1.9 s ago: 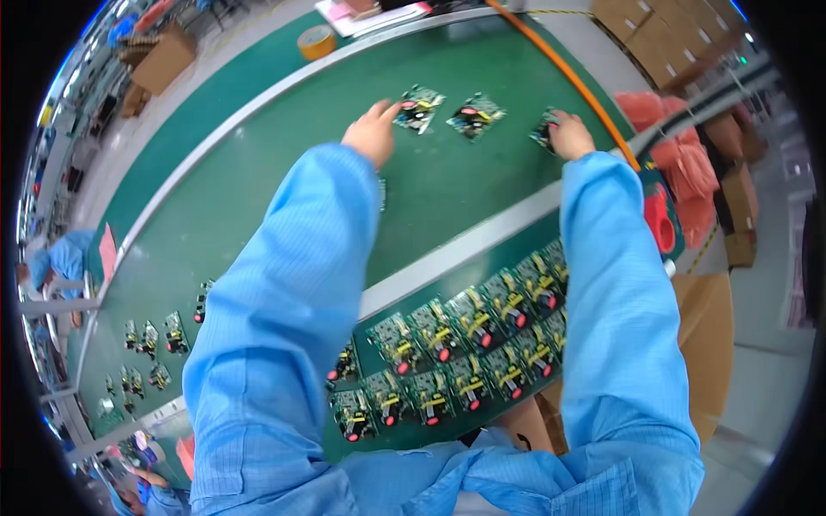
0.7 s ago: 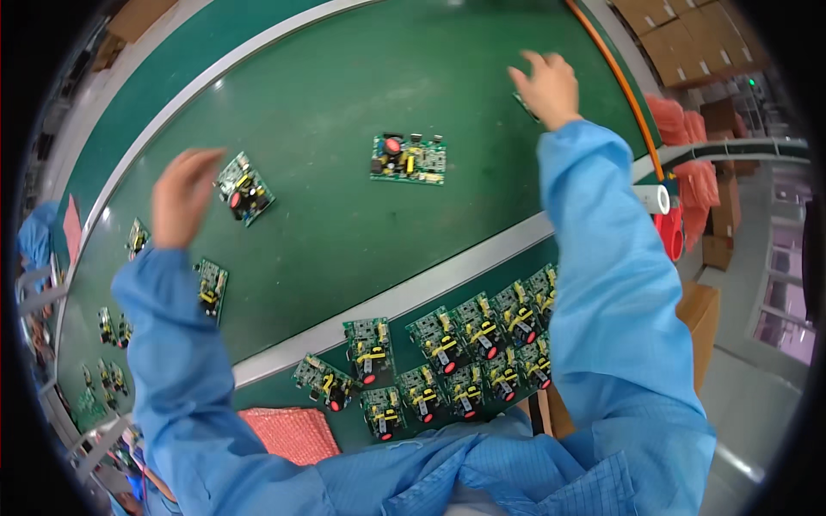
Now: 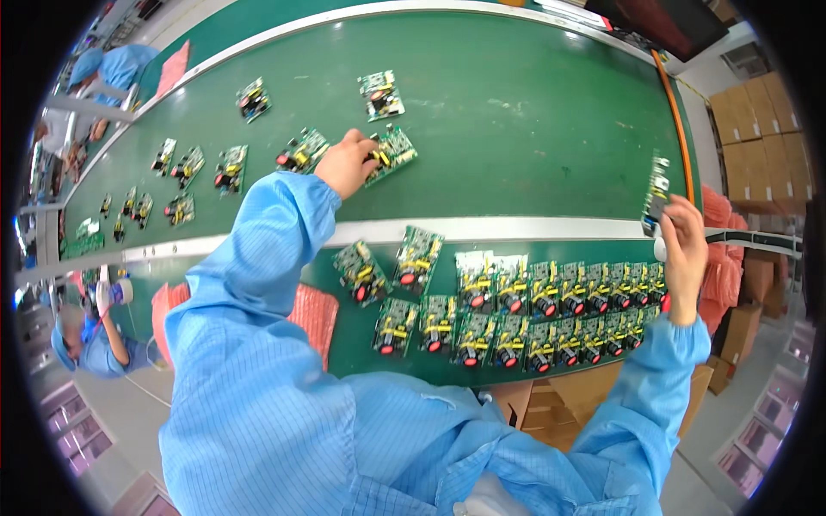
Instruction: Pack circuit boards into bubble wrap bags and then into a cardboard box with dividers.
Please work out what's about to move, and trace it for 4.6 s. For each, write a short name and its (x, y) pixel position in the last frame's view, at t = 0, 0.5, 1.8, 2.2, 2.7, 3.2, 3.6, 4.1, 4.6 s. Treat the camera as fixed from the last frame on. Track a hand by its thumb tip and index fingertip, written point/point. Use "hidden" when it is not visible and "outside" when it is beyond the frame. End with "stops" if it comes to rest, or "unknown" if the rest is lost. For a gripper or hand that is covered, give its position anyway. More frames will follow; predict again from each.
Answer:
green circuit board: (657, 193) (624, 346) (355, 313) (299, 296) (473, 389) hidden hidden hidden hidden
green circuit board: (379, 94) (379, 94) (379, 94) (379, 94) (379, 94) (379, 94) (379, 94) (379, 94) (425, 91)
green circuit board: (390, 152) (410, 147) stops
pink bubble wrap bag: (311, 322) (294, 312) (315, 336) (304, 317) (494, 424) hidden hidden hidden hidden
left hand: (376, 166)/(377, 149) (301, 327)/(304, 310) (310, 343)/(313, 325) (261, 296)/(272, 276) (289, 307)/(278, 279) (289, 333)/(282, 309) (318, 346)/(316, 319) (317, 310)/(304, 277) (318, 318)/(312, 294)
right hand: (666, 219)/(667, 209) (600, 427)/(614, 410) (364, 363)/(354, 331) (301, 327)/(297, 314) (482, 453)/(500, 448) (528, 332)/(534, 327) (533, 347)/(533, 343) (457, 402)/(453, 391) (434, 95)/(448, 85)

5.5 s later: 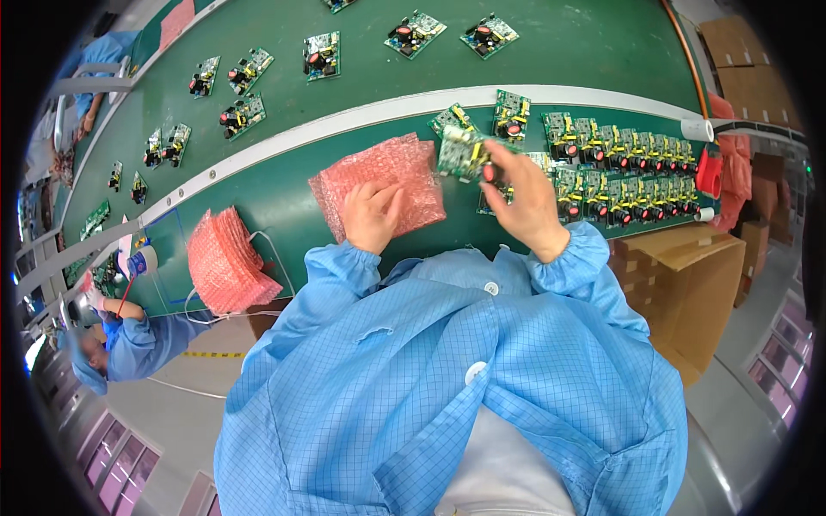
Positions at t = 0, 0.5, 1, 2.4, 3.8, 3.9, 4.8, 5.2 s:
green circuit board: (462, 152) (421, 189) (376, 185) hidden hidden hidden hidden hidden
green circuit board: (489, 35) (489, 35) (489, 35) (489, 35) (430, 194) (426, 186) (399, 202) (673, 266)
pink bubble wrap bag: (385, 187) (417, 191) (375, 186) hidden hidden hidden hidden hidden
pink bubble wrap bag: hidden hidden hidden (369, 185) (374, 193) (388, 196) (401, 199) (668, 267)
left hand: (397, 193)/(396, 189) (426, 202)/(427, 194) (335, 194)/(336, 174) (387, 198)/(374, 172) (383, 192)/(380, 187) (400, 198)/(399, 191) (348, 212)/(344, 193) (335, 209)/(329, 198)
right hand: (492, 183)/(491, 142) (450, 212)/(439, 158) (387, 201)/(384, 195) (616, 274)/(605, 262) (454, 209)/(425, 176) (450, 194)/(426, 162) (408, 212)/(395, 206) (679, 290)/(691, 282)

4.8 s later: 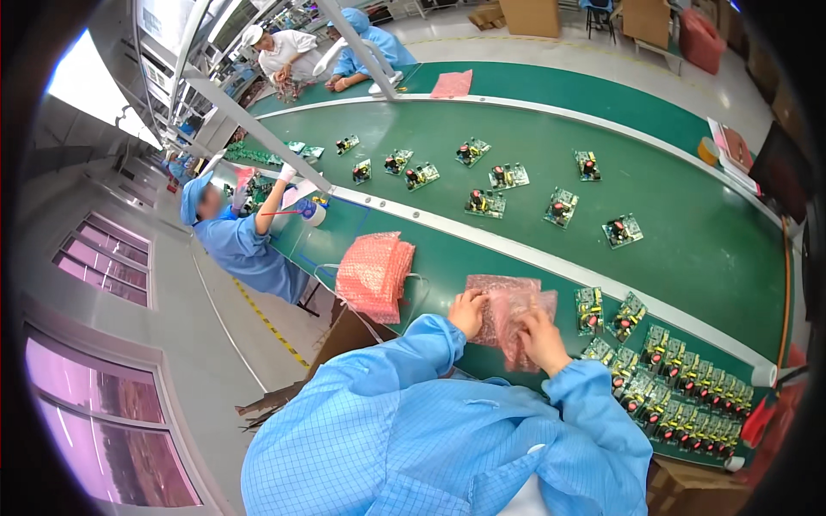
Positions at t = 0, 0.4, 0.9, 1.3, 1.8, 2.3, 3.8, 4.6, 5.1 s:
green circuit board: (523, 322) (688, 477) (587, 512) (587, 488) hidden hidden (608, 507) stops
green circuit board: (622, 231) (622, 231) (622, 231) (622, 231) (622, 231) (629, 230) (510, 321) (579, 507) hidden
pink bubble wrap bag: (523, 325) (685, 476) (588, 512) (587, 488) hidden hidden (608, 507) stops
pink bubble wrap bag: (488, 294) (488, 294) (488, 294) (488, 294) (488, 294) (524, 290) (501, 319) (580, 507) hidden
left hand: (479, 311)/(488, 296) (472, 302)/(475, 292) (483, 277)/(492, 258) (490, 324)/(499, 306) (524, 318)/(530, 292) (536, 303)/(534, 300) (453, 275)/(453, 261) (462, 306)/(473, 295) (427, 328)/(423, 316)
right hand: (523, 333)/(519, 322) (680, 493)/(694, 486) (585, 513)/(589, 511) (582, 505)/(588, 501) (643, 397)/(638, 383) (624, 225)/(633, 223) (505, 336)/(506, 318) (576, 503)/(577, 502) outside

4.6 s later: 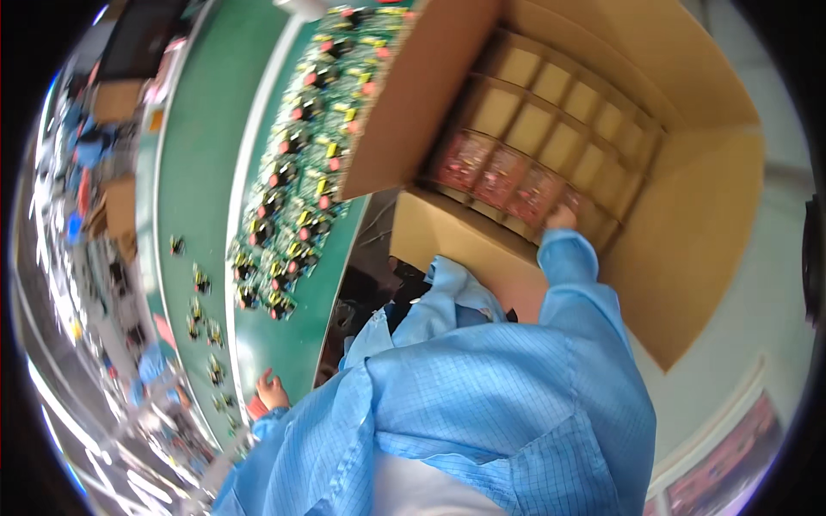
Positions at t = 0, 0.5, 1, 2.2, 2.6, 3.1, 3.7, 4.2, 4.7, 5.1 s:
bundle of pink bubble wrap bags: (257, 408) (257, 408) (283, 398) (262, 427) (247, 422) (174, 247) (250, 388) (204, 356) (264, 341) (258, 339)
white plastic strap loop: (274, 386) (274, 386) (308, 370) hidden (237, 404) (277, 376) (264, 414) stops
left hand: (273, 367)/(268, 357) (300, 386)/(293, 386) (286, 416)/(300, 427) (289, 423)/(284, 408) (262, 393)/(268, 384) (257, 405)/(255, 401) (193, 410)/(181, 397) (221, 410)/(219, 374) (269, 349)/(268, 336) (225, 364)/(214, 371)
right hand: (557, 213)/(560, 209) (576, 193)/(577, 179) (270, 343)/(263, 333) (268, 420)/(239, 411) (253, 430)/(226, 422) (176, 275)/(169, 271) (187, 359)/(180, 353) (207, 320)/(205, 306) (293, 323)/(299, 288) (253, 327)/(234, 316)

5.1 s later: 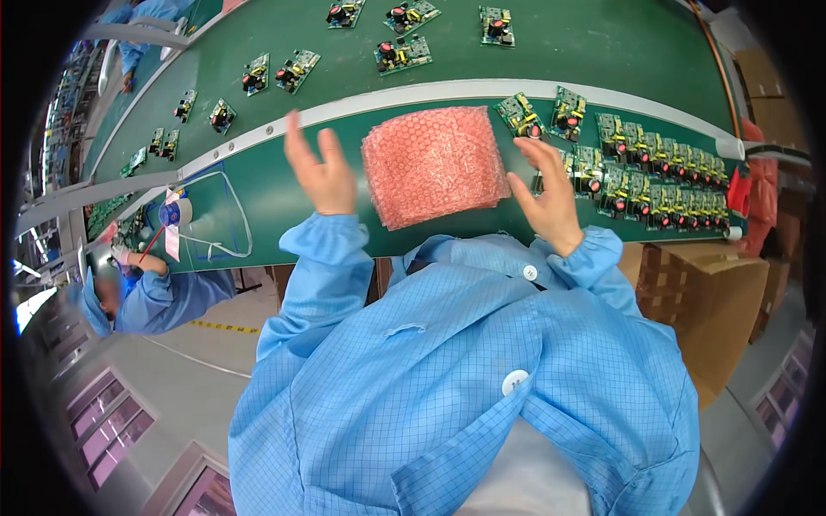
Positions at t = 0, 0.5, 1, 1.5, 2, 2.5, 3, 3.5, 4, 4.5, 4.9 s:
green circuit board: outside outside (544, 24) (623, 127) (623, 177) (551, 173) (511, 207) (441, 188) (470, 163) (658, 351) (617, 346)
pink bubble wrap bag: hidden hidden hidden hidden hidden (442, 179) (455, 196) (436, 194) (486, 181) (659, 351) (618, 346)
bundle of pink bubble wrap bags: (432, 165) (432, 165) (432, 165) (432, 165) (396, 173) (442, 177) stops
left hand: (335, 130)/(295, 114) (464, 199)/(447, 155) (456, 172)/(454, 142) (451, 159)/(455, 129) (387, 172)/(378, 167) (448, 193)/(443, 184) (449, 184)/(447, 177) (443, 181)/(446, 162) (360, 149)/(359, 149) (361, 156)/(313, 124) (388, 169)/(365, 118)
right hand: (517, 176)/(524, 141) outside outside (642, 148)/(637, 131) (631, 196)/(630, 175) (572, 182)/(591, 138) (510, 203)/(512, 160) (512, 182)/(505, 144) (448, 184)/(439, 167) (647, 348)/(655, 350) (599, 336)/(605, 335)

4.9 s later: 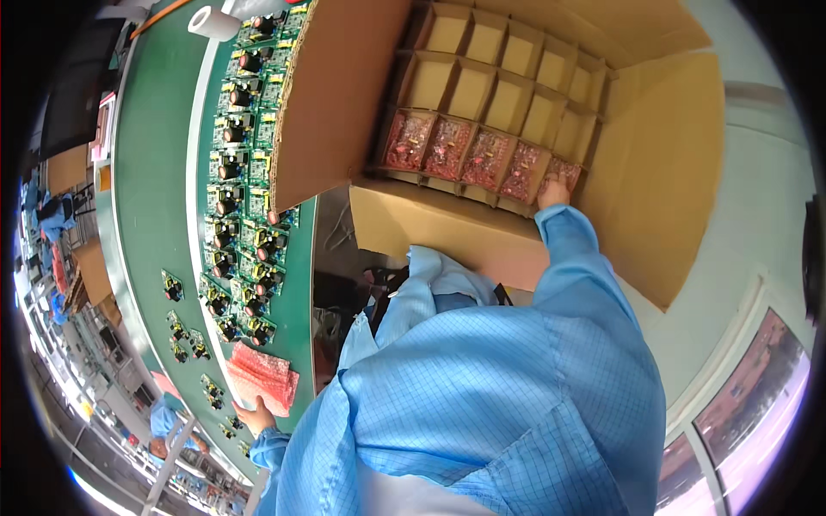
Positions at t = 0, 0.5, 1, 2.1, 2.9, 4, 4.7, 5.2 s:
green circuit board: (560, 175) (547, 190) (547, 190) (547, 190) (547, 190) (547, 190) hidden hidden
green circuit board: (227, 328) (227, 328) (227, 315) (242, 397) (238, 316) (573, 130) hidden hidden
green circuit board: (172, 285) (172, 285) (172, 285) (172, 285) (172, 285) (159, 314) (219, 371) (227, 348)
pink bubble wrap bag: (560, 175) (547, 190) (547, 190) (547, 190) (547, 190) (547, 190) hidden hidden
pink bubble wrap bag: hidden (260, 375) (261, 377) (246, 396) (243, 295) (574, 130) hidden hidden
left hand: (257, 397)/(228, 400) (270, 381)/(253, 375) (269, 371)/(256, 371) (251, 399)/(248, 395) (164, 290)/(157, 283) (154, 322)/(144, 322) (248, 372)/(207, 370) (266, 369)/(253, 369)
right hand: (542, 188)/(547, 176) (418, 253)/(416, 249) (242, 319)/(231, 311) (243, 375)/(219, 376) (271, 305)/(245, 301) (565, 142)/(565, 129) (243, 379)/(235, 363) (234, 353)/(220, 347)

